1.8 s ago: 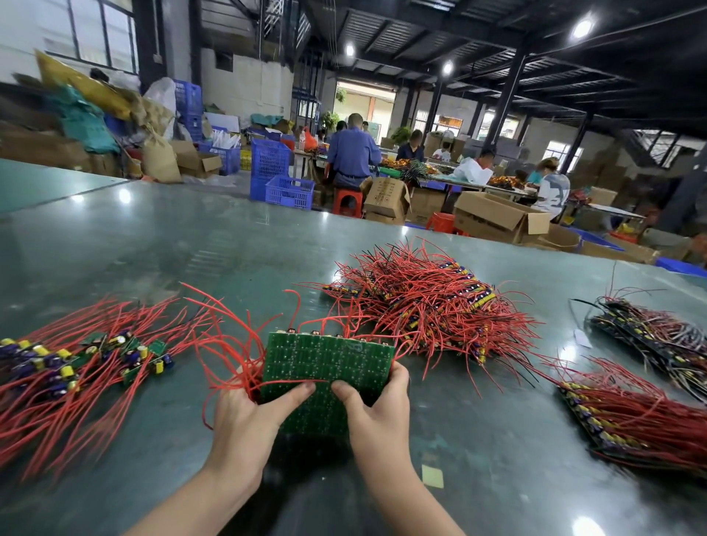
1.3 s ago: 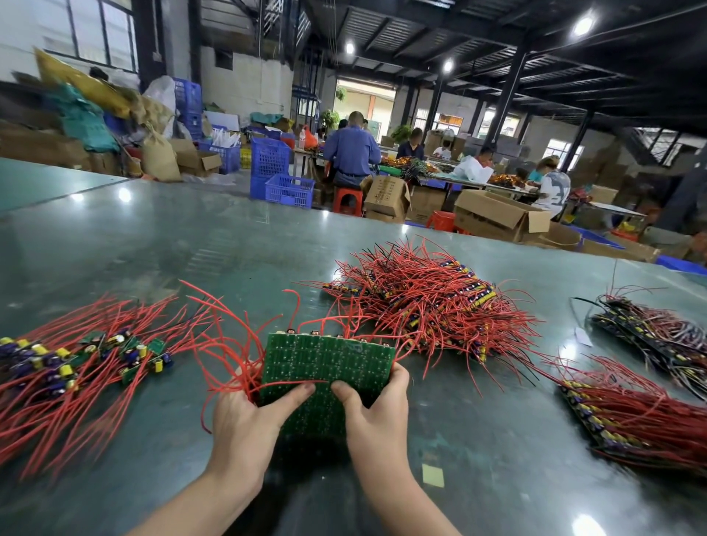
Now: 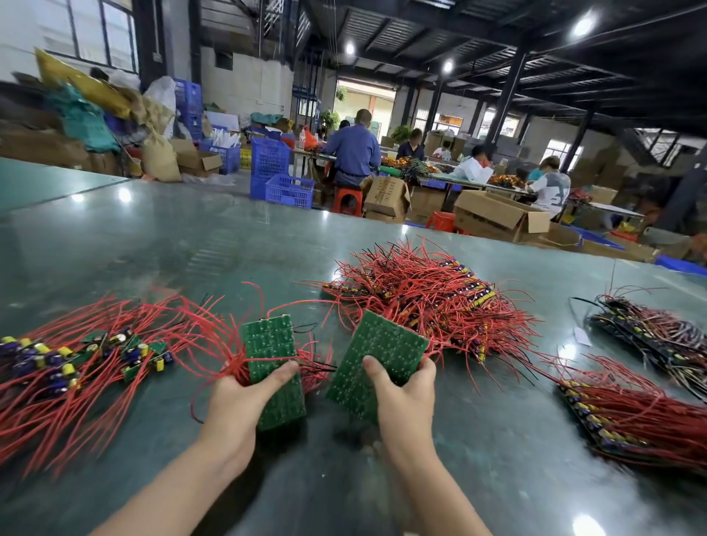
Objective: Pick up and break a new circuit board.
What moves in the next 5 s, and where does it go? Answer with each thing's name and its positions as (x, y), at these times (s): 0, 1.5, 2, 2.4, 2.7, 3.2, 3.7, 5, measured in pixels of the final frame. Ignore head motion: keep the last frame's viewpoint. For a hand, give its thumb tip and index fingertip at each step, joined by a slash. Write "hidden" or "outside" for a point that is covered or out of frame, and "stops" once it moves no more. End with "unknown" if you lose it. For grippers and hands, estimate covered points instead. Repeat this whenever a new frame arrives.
green circuit board with red wires: (273, 370) (234, 333) (278, 341) (293, 346) (262, 340) (268, 348) (296, 363) (310, 362)
large green circuit panel section with red wires: (376, 365) (387, 370) (356, 360) (356, 360) (355, 360) (334, 309) stops
left hand: (294, 365)/(282, 351) (227, 329)/(191, 323) (268, 337)/(233, 303) (282, 347)/(255, 292) (250, 330)/(226, 304) (254, 332)/(241, 325) (288, 359)/(277, 304) (314, 383)/(306, 359)
right hand: (365, 359)/(392, 351) (405, 349)/(405, 344) (417, 349)/(488, 308) (379, 345)/(373, 315) (370, 367)/(379, 332) (356, 313)/(360, 299) (331, 331)/(314, 331) (383, 356)/(369, 360)

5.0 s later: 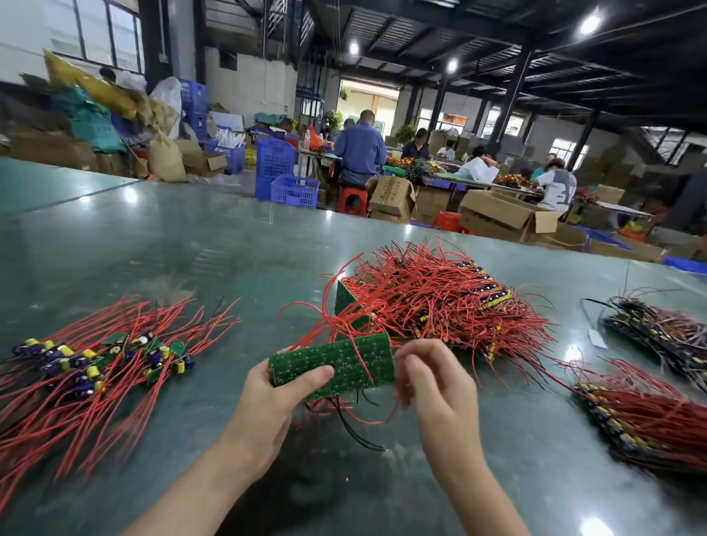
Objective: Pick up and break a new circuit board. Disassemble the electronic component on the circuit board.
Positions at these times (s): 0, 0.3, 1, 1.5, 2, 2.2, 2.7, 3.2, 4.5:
green circuit board with red wires: (335, 366) (334, 371) (336, 383) (341, 381) (396, 371) (418, 354) (518, 345) (407, 347) (351, 382)
square green circuit section with red wires: hidden hidden hidden hidden (289, 371) (302, 353) (320, 280) (317, 329) (317, 329)
left hand: (340, 387)/(331, 362) (342, 394)/(332, 363) (349, 402)/(340, 365) (348, 383)/(338, 357) (319, 357)/(312, 359) (317, 335)/(320, 350) (321, 244)/(338, 280) (356, 347)/(371, 352) (353, 388)/(358, 355)
right hand: (410, 360)/(396, 364) (375, 360)/(366, 354) (345, 399)/(351, 382) (344, 389)/(358, 381) (383, 372)/(381, 358) (421, 342)/(412, 340) (525, 332)/(514, 341) (414, 344)/(406, 338) (358, 375)/(363, 362)

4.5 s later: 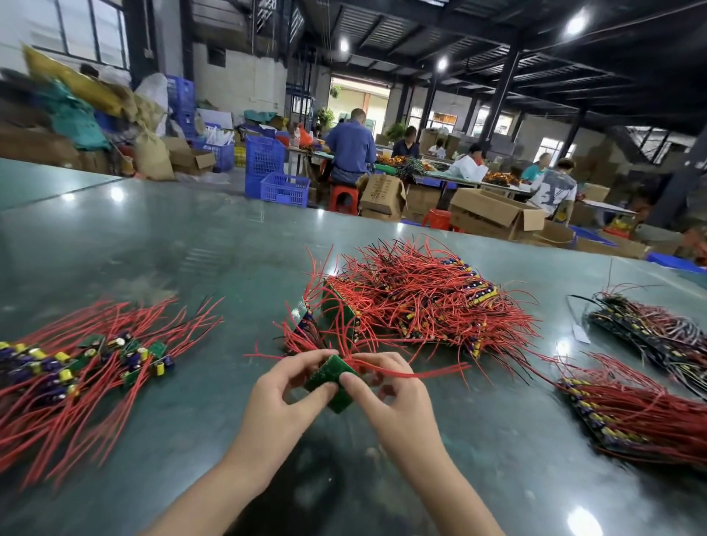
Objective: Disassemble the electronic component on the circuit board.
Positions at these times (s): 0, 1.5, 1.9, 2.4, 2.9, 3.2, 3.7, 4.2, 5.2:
green circuit board with red wires: (333, 381) (333, 380) (332, 385) (333, 376) (334, 396) (334, 402) (332, 408) stops
left hand: (334, 388)/(339, 354) (324, 384)/(316, 354) (325, 393)/(312, 359) (327, 390)/(318, 358) (329, 400)/(338, 369) (329, 408)/(337, 379) (326, 416)/(331, 390) stops
right hand: (339, 374)/(344, 361) (336, 385)/(336, 362) (335, 392)/(335, 360) (332, 390)/(331, 365) (345, 400)/(328, 383) (341, 407)/(324, 391) (343, 414)/(323, 404) (341, 412)/(329, 410) (337, 408)/(328, 406)

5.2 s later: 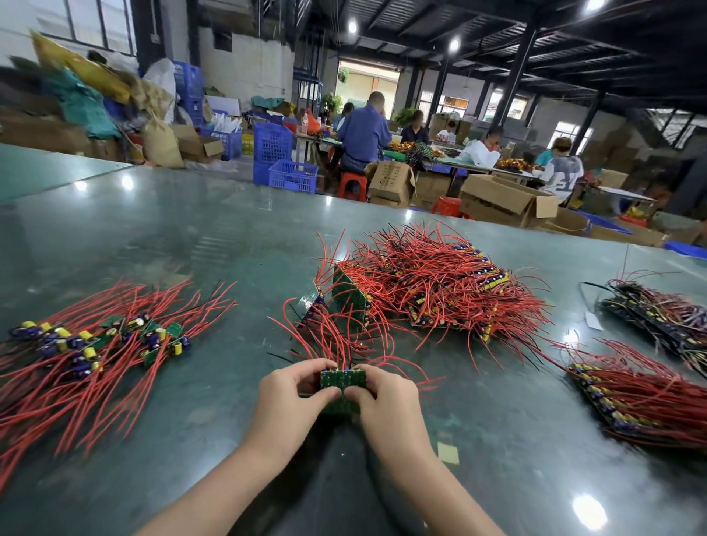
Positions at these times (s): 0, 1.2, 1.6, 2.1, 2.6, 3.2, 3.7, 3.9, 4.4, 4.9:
green circuit board with red wires: (342, 388) (367, 381) (390, 358) (349, 350) (344, 355) (340, 353) (324, 357) (332, 375) (354, 414) (354, 414)
narrow green circuit strip with wires: hidden (321, 374) (311, 364) hidden hidden hidden (327, 342) stops
small circuit module with red and black wires: hidden hidden hidden hidden hidden hidden (413, 327) (426, 327) (387, 344) (355, 357)
left hand: (336, 395)/(343, 371) (329, 378)/(331, 355) (312, 365)/(300, 330) (349, 363)/(350, 346) (354, 370)/(348, 351) (345, 365)/(342, 346) (335, 367)/(331, 334) (341, 386)/(344, 344) (348, 365)/(347, 325) (355, 369)/(365, 356)
right hand: (349, 388)/(340, 386) (367, 365)/(360, 374) (393, 348)/(390, 337) (364, 358)/(361, 347) (351, 360)/(348, 367) (353, 357)/(349, 351) (404, 328)/(383, 331) (424, 324)/(406, 316) (382, 351)/(371, 316) (356, 349)/(340, 339)

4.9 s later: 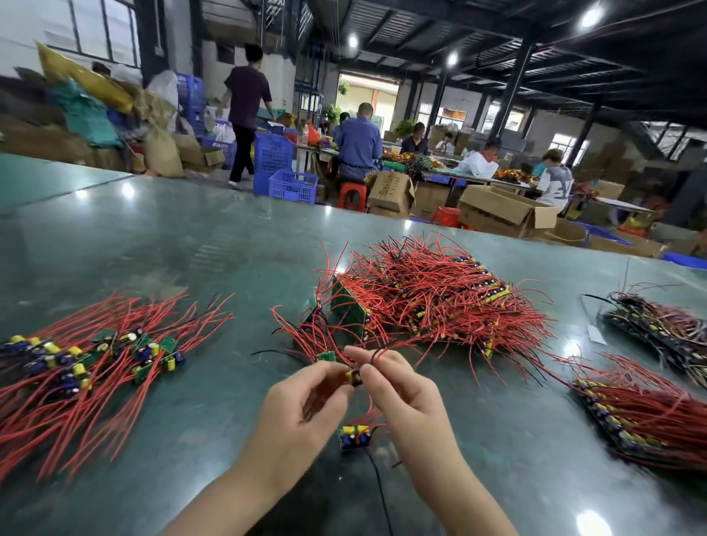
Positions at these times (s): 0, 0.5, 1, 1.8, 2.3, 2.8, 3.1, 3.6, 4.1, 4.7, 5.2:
small circuit module with red and black wires: (353, 377) (354, 376) (341, 385) (349, 393) (351, 387) (349, 387) (321, 365) (336, 385) (304, 366) (132, 339) (134, 340)
left hand: (354, 390)/(364, 376) (349, 383)/(339, 401) (338, 381)/(326, 400) (343, 408)/(343, 404) (348, 393)/(345, 414) (348, 395)/(354, 372) (312, 368)/(328, 354) (337, 393)/(346, 376) (309, 375)/(315, 349) (150, 362)/(133, 337) (363, 451)/(368, 418)
right hand: (355, 369)/(338, 358) (363, 373)/(356, 364) (377, 367)/(356, 372) (351, 409)/(346, 378) (361, 378)/(354, 369) (352, 396)/(351, 363) (372, 374)/(360, 364) (357, 386)/(350, 397) (391, 369)/(389, 375) (429, 340)/(413, 350) (417, 346)/(405, 361)

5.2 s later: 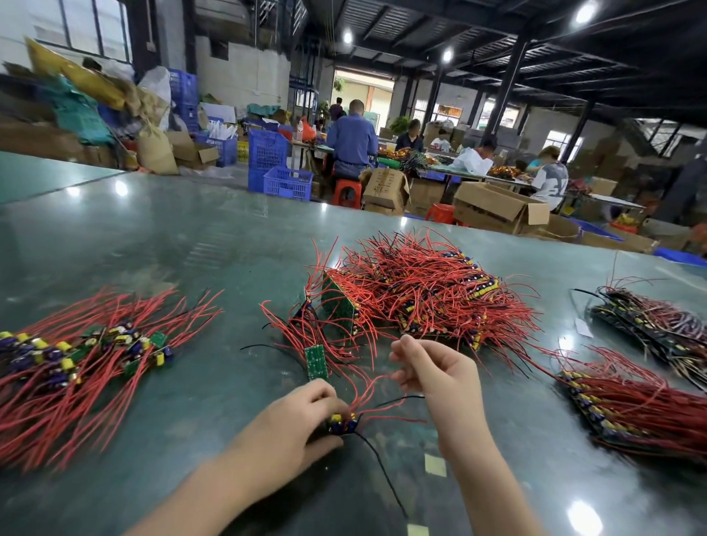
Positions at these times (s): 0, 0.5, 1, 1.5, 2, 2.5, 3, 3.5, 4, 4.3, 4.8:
green circuit board with red wires: (342, 423) (334, 366) (336, 366) (333, 371) (364, 352) (424, 333) (356, 384) (350, 374) (337, 381) (338, 376) (343, 378)
small circuit module with red and black wires: hidden hidden hidden hidden (311, 357) (326, 421) stops
left hand: (349, 441)/(355, 409) (318, 364)/(328, 358) (331, 383)/(340, 360) (325, 387)/(337, 367) (317, 371)/(324, 348) (299, 399)/(338, 396) (337, 393)/(330, 380) (283, 347)/(278, 348) (357, 393)/(362, 389) (339, 384)/(353, 368) (333, 381)/(353, 384)
right hand: (402, 337)/(389, 353) (370, 374)/(353, 368) (342, 371)/(339, 356) (340, 378)/(337, 366) (358, 357)/(356, 353) (419, 339)/(400, 338) (352, 366)/(338, 383) (358, 370)/(346, 358) (345, 372)/(337, 365) (337, 380)/(333, 361) (352, 362)/(344, 356)

